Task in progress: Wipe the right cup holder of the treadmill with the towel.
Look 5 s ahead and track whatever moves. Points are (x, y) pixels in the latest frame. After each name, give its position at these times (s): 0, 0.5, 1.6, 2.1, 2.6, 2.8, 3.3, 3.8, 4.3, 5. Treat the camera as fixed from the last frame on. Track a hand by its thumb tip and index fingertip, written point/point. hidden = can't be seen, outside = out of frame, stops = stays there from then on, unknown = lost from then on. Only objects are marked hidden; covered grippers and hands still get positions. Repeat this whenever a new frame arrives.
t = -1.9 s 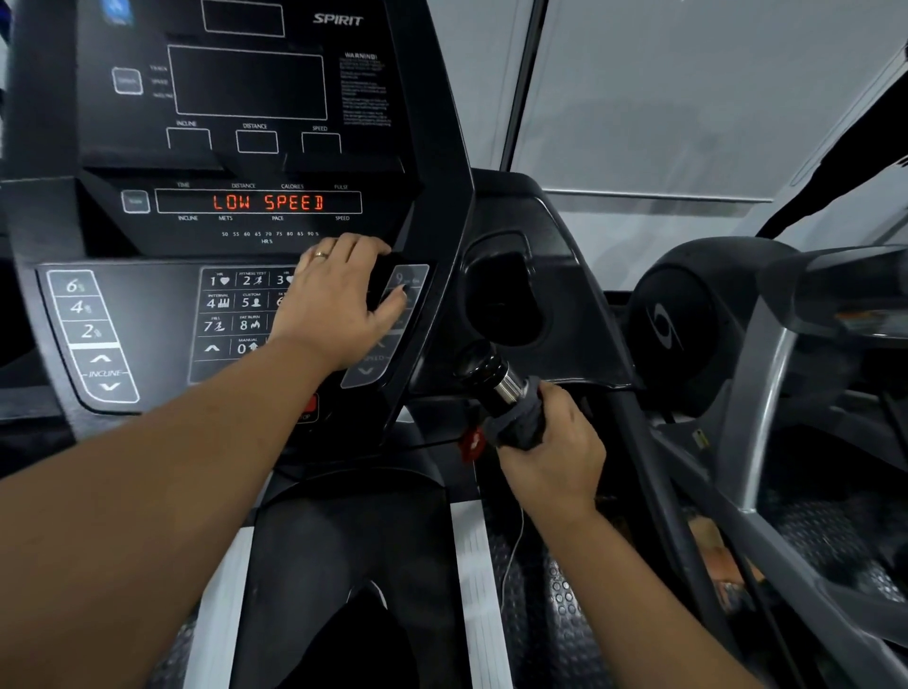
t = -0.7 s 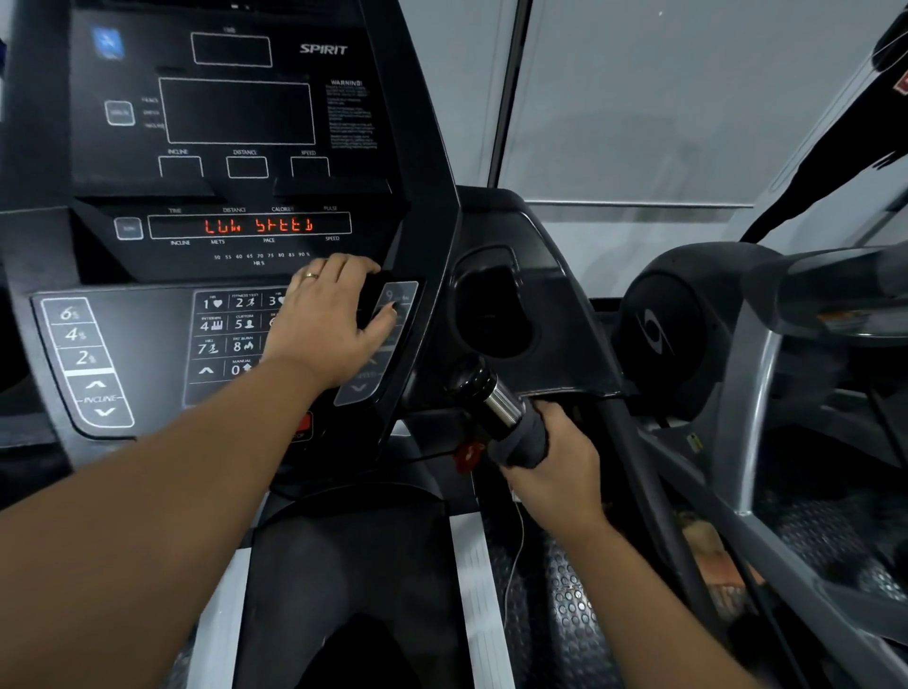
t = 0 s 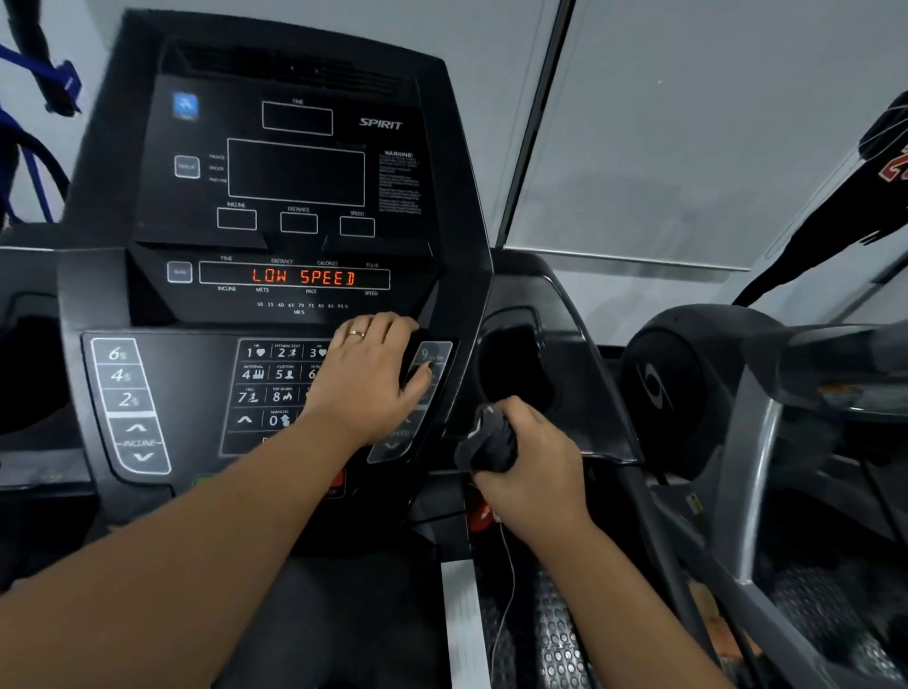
dark gray and white striped towel: (490, 440) (474, 428) (594, 362) (540, 393) (487, 428) (487, 430) (495, 427) (536, 399) (551, 362) (509, 438)
left hand: (425, 361)/(411, 327) (428, 360)/(417, 329) (420, 331)/(416, 327) stops
right hand: (473, 459)/(483, 430) (471, 447)/(485, 443) (609, 332)/(592, 350) (529, 354)/(519, 357) (475, 373)/(489, 417) (475, 360)/(477, 398) (479, 368)/(471, 371) (502, 422)/(519, 419) (529, 384)/(538, 383) (491, 390)/(487, 403)

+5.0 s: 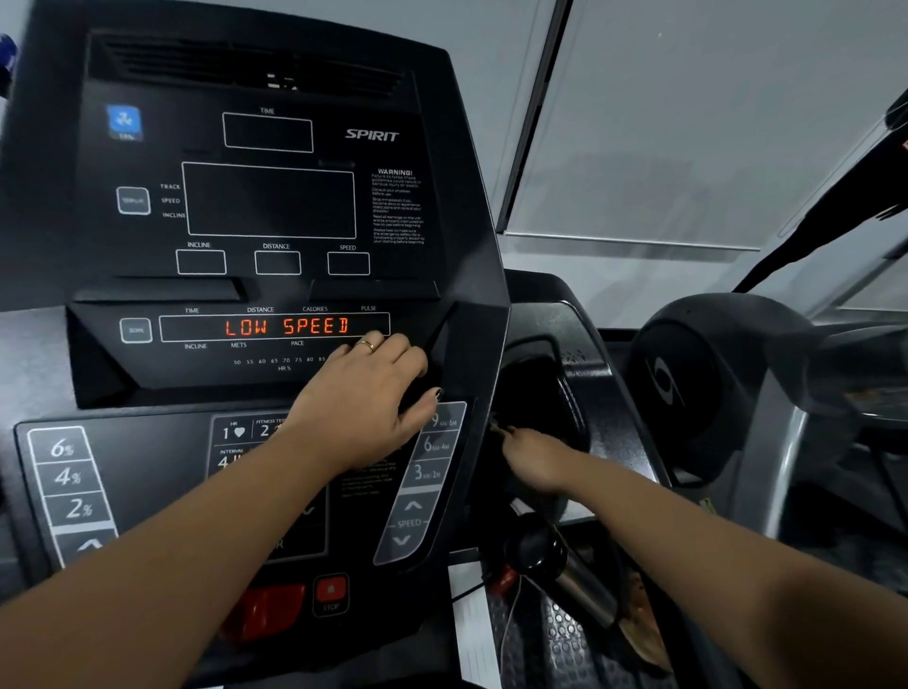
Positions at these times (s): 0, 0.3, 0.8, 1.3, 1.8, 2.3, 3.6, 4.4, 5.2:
dark gray and white striped towel: (528, 490) (509, 461) (513, 479) (507, 466) (525, 474) (581, 407) (577, 386) (581, 396) (587, 436)
right hand: (507, 436)/(501, 446) (495, 390)/(471, 397) (494, 424)/(481, 425) (492, 377)/(467, 398) (520, 468)/(538, 477) (561, 415)/(591, 367) (554, 408)/(568, 353) (597, 364)/(582, 345) (541, 456)/(543, 459)

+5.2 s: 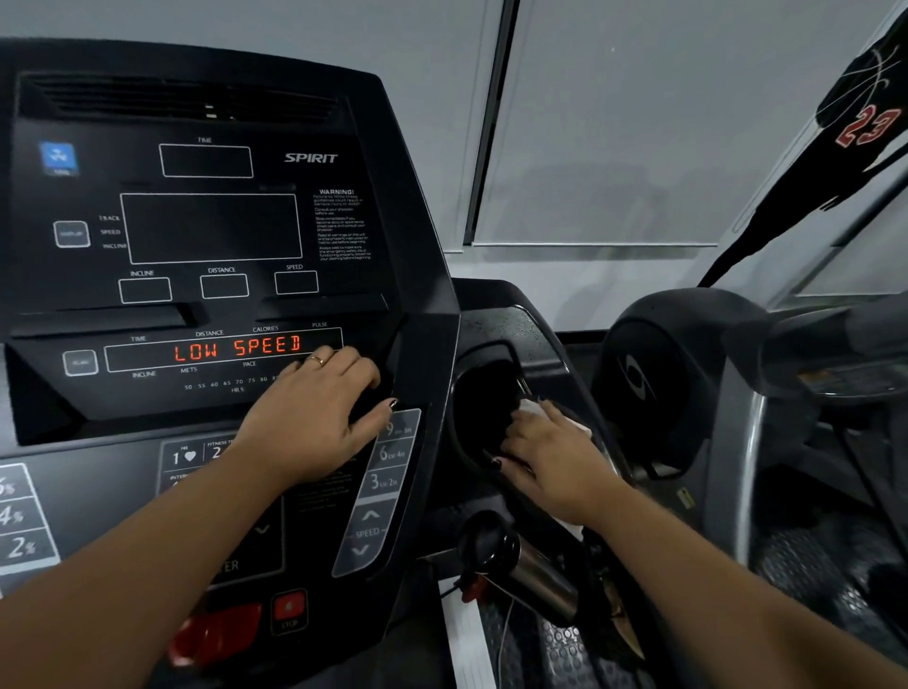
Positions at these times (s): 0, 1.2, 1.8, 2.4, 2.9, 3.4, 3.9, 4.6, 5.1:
dark gray and white striped towel: (546, 433) (509, 479) (489, 477) (499, 491) (524, 427) (515, 486) (499, 465) (510, 471) (522, 459)
right hand: (503, 456)/(507, 460) (483, 459)/(502, 480) (474, 412)/(459, 413) (475, 442)/(489, 478) (510, 429)/(534, 431) (478, 441)/(507, 473) (487, 451)/(468, 432) (499, 445)/(488, 436) (511, 418)/(508, 415)

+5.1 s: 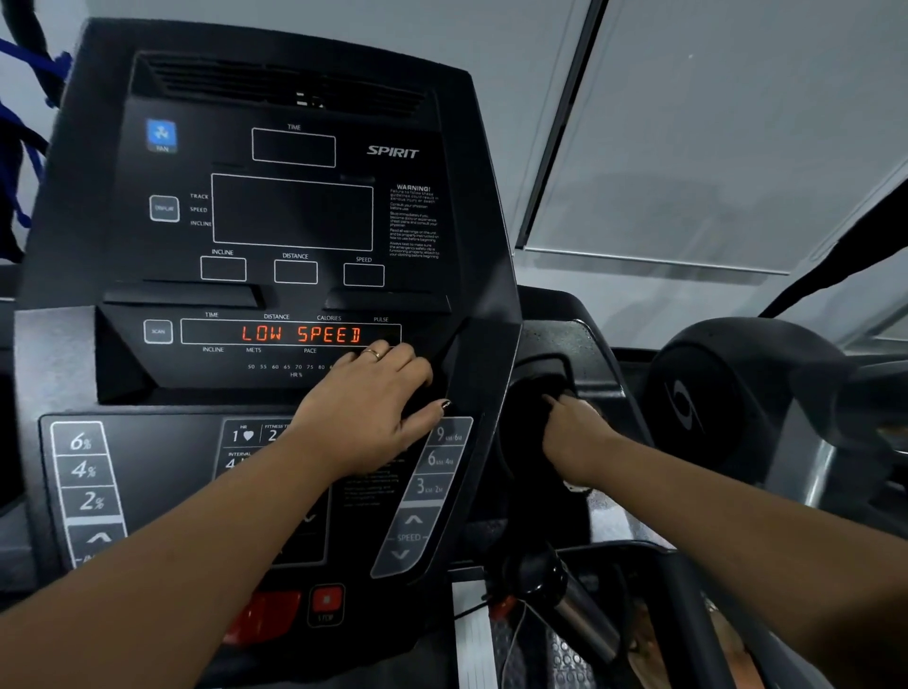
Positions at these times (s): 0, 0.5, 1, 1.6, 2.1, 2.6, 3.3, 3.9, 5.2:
dark gray and white striped towel: (565, 480) (555, 489) (543, 492) (547, 495) (559, 483) (577, 382) (553, 336) (576, 370) (561, 355)
right hand: (558, 436)/(554, 431) (541, 468)/(547, 467) (532, 463)/(525, 484) (541, 473)/(543, 477) (565, 486)/(550, 439) (558, 390)/(610, 349) (545, 341)/(556, 296) (562, 406)/(569, 347) (528, 370)/(537, 322)

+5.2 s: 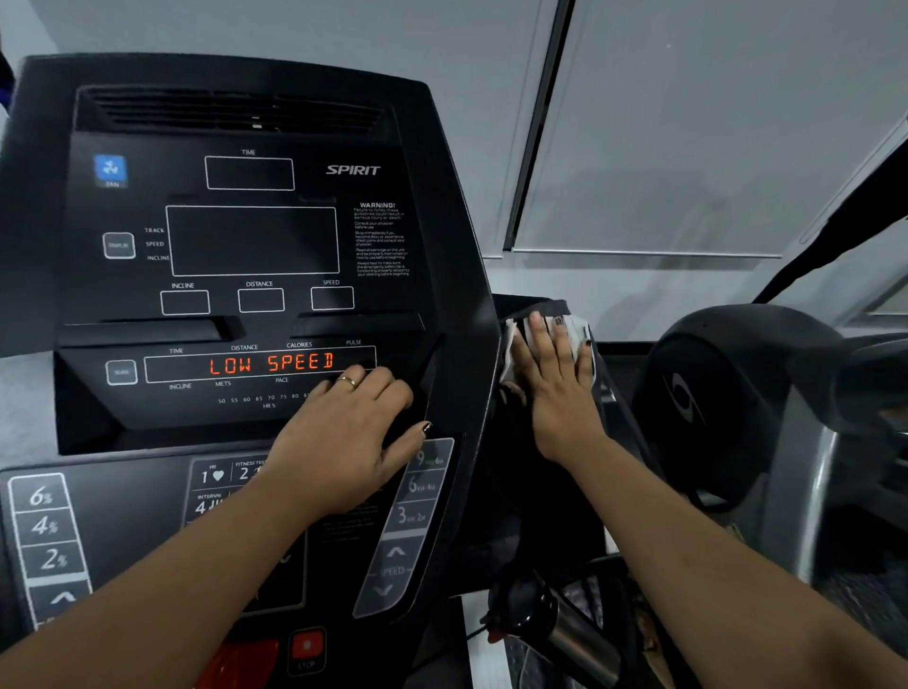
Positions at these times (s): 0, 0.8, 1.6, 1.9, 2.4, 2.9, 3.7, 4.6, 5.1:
dark gray and white striped towel: (546, 362) (585, 424) (570, 406) (586, 447) (522, 511) (514, 489) (541, 495) (531, 494) (521, 469)
right hand: (513, 380)/(519, 330) (568, 426)/(578, 377) (551, 403)/(561, 348) (561, 465)/(551, 420) (504, 453)/(493, 483) (502, 450)/(488, 486) (538, 474)/(551, 461) (550, 463)/(546, 462) (545, 478)/(548, 474)

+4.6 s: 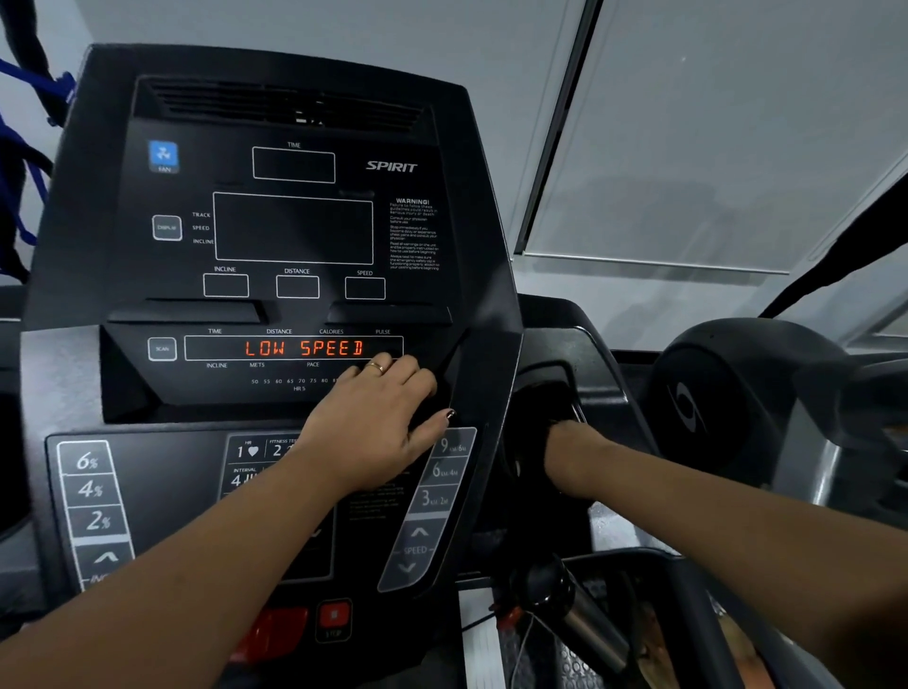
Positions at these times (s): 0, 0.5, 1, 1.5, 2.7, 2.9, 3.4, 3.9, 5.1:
dark gray and white striped towel: (542, 490) (534, 465) (536, 480) (539, 513) (561, 503) (597, 484) (589, 393) (598, 400) (610, 410)
right hand: (562, 460)/(558, 460) (557, 474)/(560, 471) (535, 464)/(510, 431) (522, 483)/(534, 478) (561, 552)/(543, 484) (591, 513)/(582, 457) (571, 391)/(614, 351) (578, 409)/(610, 366) (597, 421)/(622, 388)

